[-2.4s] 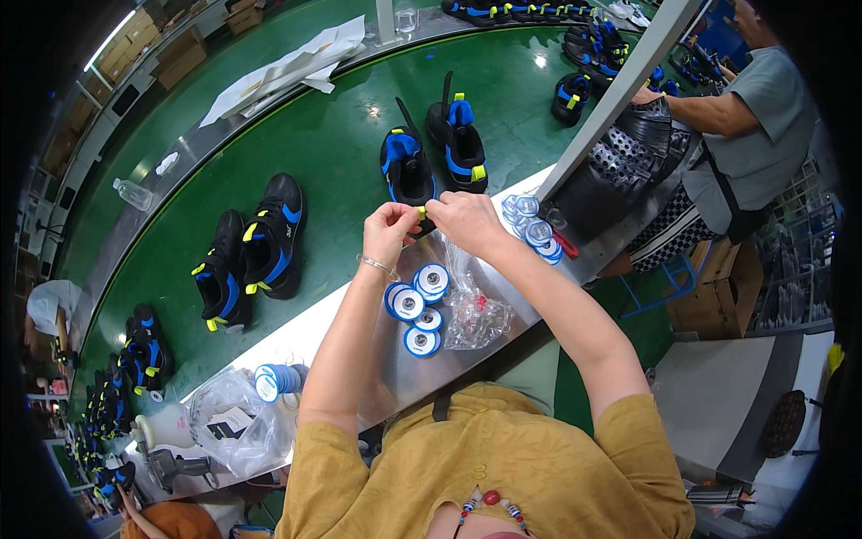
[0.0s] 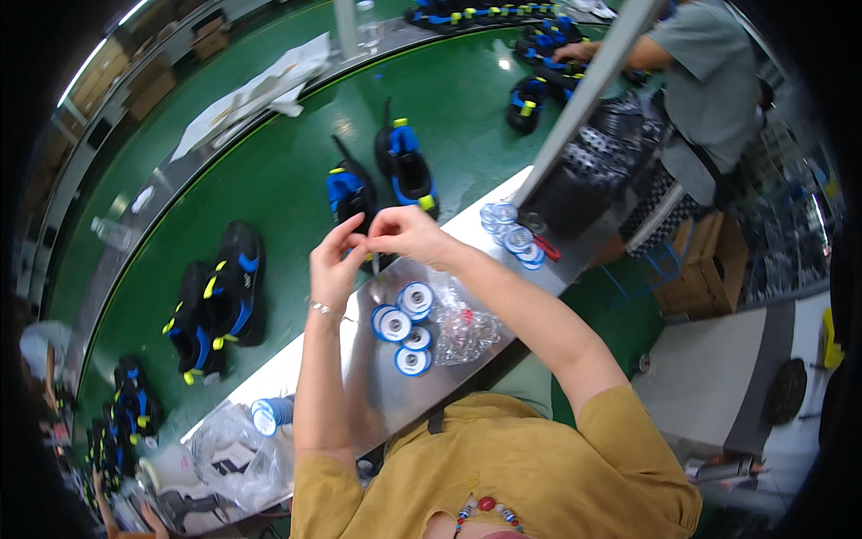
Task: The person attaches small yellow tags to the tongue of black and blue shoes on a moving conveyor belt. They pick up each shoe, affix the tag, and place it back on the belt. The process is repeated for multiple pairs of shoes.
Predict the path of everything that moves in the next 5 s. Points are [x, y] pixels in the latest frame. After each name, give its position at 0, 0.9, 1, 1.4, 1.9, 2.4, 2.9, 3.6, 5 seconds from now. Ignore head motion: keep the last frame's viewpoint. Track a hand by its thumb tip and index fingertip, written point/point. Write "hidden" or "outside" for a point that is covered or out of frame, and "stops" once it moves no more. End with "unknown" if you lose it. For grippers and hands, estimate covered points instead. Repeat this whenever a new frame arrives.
black and blue shoe: [350, 197] [343, 224] [340, 227] [345, 227] [333, 232] [327, 237] [316, 241] [318, 244] [300, 253]
round blue and white hang tag: [374, 263] [351, 266] [349, 268] [349, 259] [338, 268] [334, 279] [347, 291] [349, 286] [335, 285]
left hand: [367, 245]/[363, 216] [316, 203]/[327, 191] [309, 208]/[321, 196] [331, 208]/[330, 189] [317, 212]/[311, 201] [313, 209]/[310, 208] [311, 203]/[305, 205] [321, 240]/[302, 221] [287, 252]/[280, 228]
right hand: [370, 243]/[374, 242] [354, 203]/[359, 184] [351, 204]/[352, 178] [344, 212]/[332, 181] [324, 214]/[327, 208] [319, 220]/[327, 214] [318, 222]/[326, 212] [335, 239]/[330, 218] [323, 240]/[313, 229]

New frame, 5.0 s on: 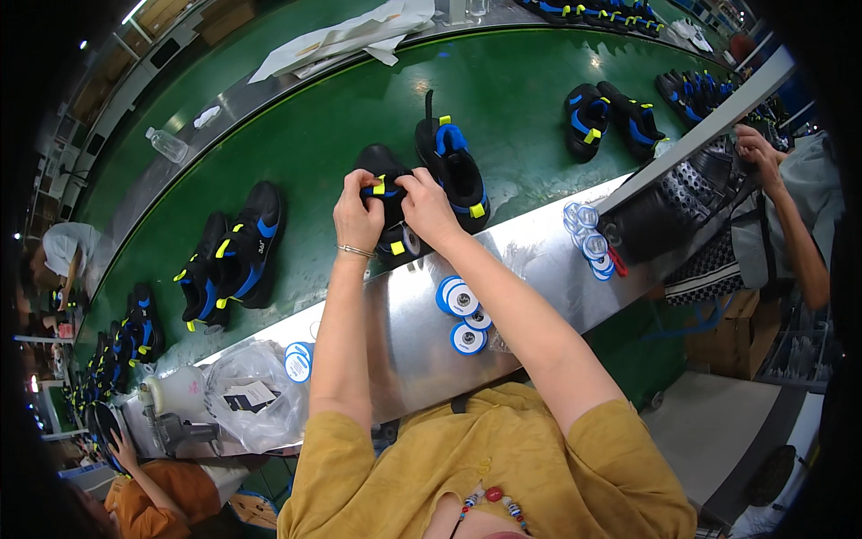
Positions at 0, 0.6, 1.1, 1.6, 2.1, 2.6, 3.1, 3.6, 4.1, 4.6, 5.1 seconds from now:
black and blue shoe: [387, 202] [378, 205] [371, 209] [361, 213] [362, 211] [356, 212] [360, 212] [363, 206] [374, 198] stops
round blue and white hang tag: [411, 241] [404, 246] [397, 249] [388, 256] [393, 258] [383, 279] [390, 274] [389, 275] [411, 273] stops
left hand: [371, 198]/[371, 173] [382, 186]/[372, 181] [367, 180]/[362, 183] [371, 200]/[359, 185] [377, 200]/[362, 176] [358, 208]/[359, 194] [362, 215]/[355, 182] [357, 224]/[341, 200] [383, 236]/[363, 197] [383, 240]/[353, 201] [376, 237]/[356, 200]
right hand: [409, 195]/[402, 182] [392, 199]/[385, 185] [379, 194]/[380, 186] [378, 197]/[378, 190] [395, 204]/[391, 196] [383, 229]/[381, 217] [376, 207]/[367, 195] [394, 231]/[376, 207] [406, 195]/[400, 179] [399, 224]/[387, 203] [393, 226]/[382, 207]

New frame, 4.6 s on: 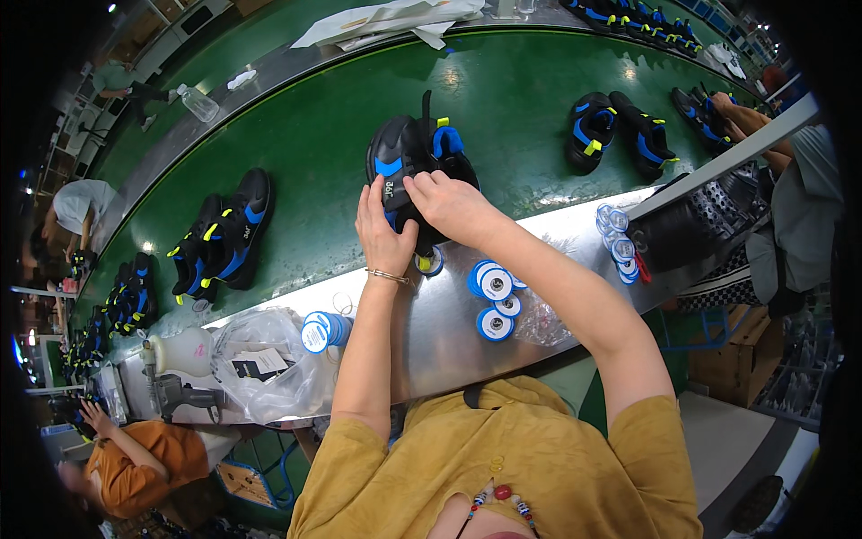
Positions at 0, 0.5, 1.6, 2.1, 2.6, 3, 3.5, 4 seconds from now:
black and blue shoe: [451, 159] [451, 159] [456, 172] [459, 173] [466, 173] stops
round blue and white hang tag: [430, 261] [438, 260] hidden [428, 215] stops
left hand: [407, 219]/[381, 177] [400, 216]/[383, 176] [426, 173]/[408, 146] [439, 178]/[417, 146] [436, 178]/[445, 163] [440, 180]/[442, 174] [444, 169]/[452, 157] [449, 183]/[458, 175]
right hand: [426, 205]/[415, 183] [418, 207]/[410, 186] [479, 163]/[467, 143] [461, 163]/[456, 139] [477, 169]/[468, 162] [473, 168]/[470, 162] [476, 199]/[462, 176] [458, 110]/[461, 115]

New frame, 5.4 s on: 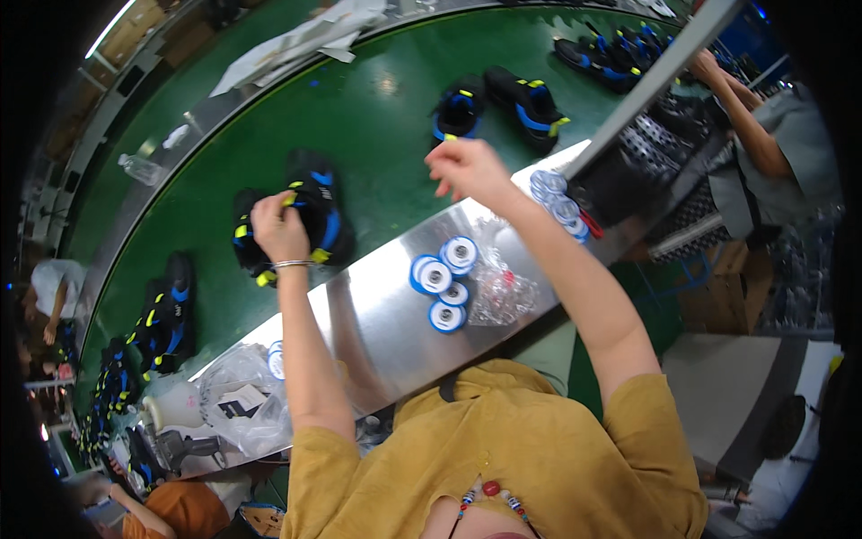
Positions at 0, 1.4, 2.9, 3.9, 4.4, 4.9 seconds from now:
black and blue shoe: [318, 206] [245, 250] stops
black and blue shoe: [458, 115] [458, 115] [458, 115] [408, 133] [409, 132] [400, 140]
left hand: [287, 207]/[291, 193] [508, 278]/[514, 258] [429, 244]/[429, 243] [399, 165]/[379, 160] [415, 175]/[403, 169] [394, 174]/[397, 173]
right hand: [437, 164]/[432, 167] [556, 158]/[550, 161] [445, 237]/[451, 238] [448, 209]/[449, 210] [443, 178]/[445, 180] [431, 173]/[434, 175]

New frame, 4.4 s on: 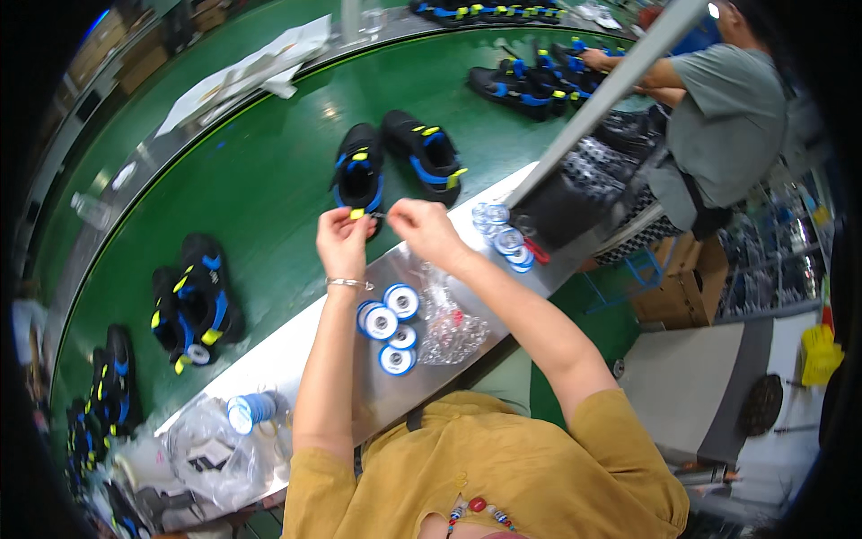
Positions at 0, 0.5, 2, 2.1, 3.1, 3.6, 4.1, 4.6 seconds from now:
black and blue shoe: [358, 172] [347, 181] [324, 193] [324, 193] [322, 216] stops
round blue and white hang tag: hidden hidden hidden hidden [323, 254] [324, 258] [314, 290] [314, 290]
left hand: [363, 215]/[351, 209] [343, 215]/[345, 214] [337, 212]/[336, 216] [337, 213]/[336, 217] [318, 240]/[311, 215] [318, 238]/[310, 218] [281, 273]/[277, 267] [464, 320]/[459, 293]
right hand: [391, 217]/[394, 219] [380, 213]/[382, 215] [357, 208]/[358, 208] [353, 209]/[355, 208] [322, 237]/[326, 236] [326, 235]/[329, 234] [458, 242]/[460, 240] [449, 234]/[451, 237]

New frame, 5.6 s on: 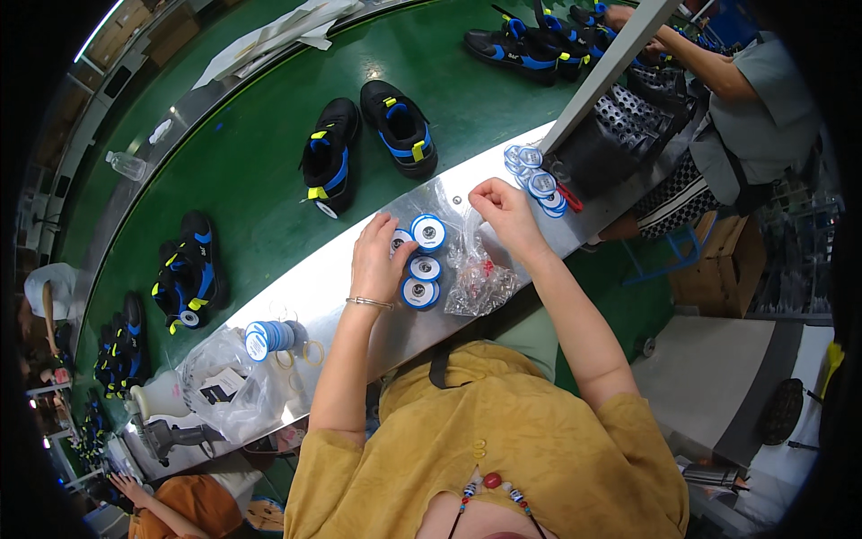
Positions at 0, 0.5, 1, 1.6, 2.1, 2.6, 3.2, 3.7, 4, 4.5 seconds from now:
round blue and white hang tag: [400, 245] [398, 239] [398, 236] [404, 226] [410, 228] [412, 246] [483, 225] [459, 226] [484, 222] [480, 224]
left hand: [412, 247]/[394, 222] [407, 227]/[397, 223] [400, 218]/[393, 225] [406, 221]/[405, 221] [410, 224]/[406, 222] [399, 222]/[408, 232] [375, 223]/[374, 213] [402, 238]/[387, 220] [360, 228]/[371, 233] [364, 227]/[374, 236]
right hand: [471, 199]/[471, 199] [454, 212]/[454, 213] [441, 222]/[443, 222] [419, 217]/[422, 218] [422, 213]/[427, 212] [414, 233]/[414, 225] [483, 216]/[484, 217] [461, 208]/[462, 212] [488, 207]/[488, 212] [487, 214]/[490, 215]

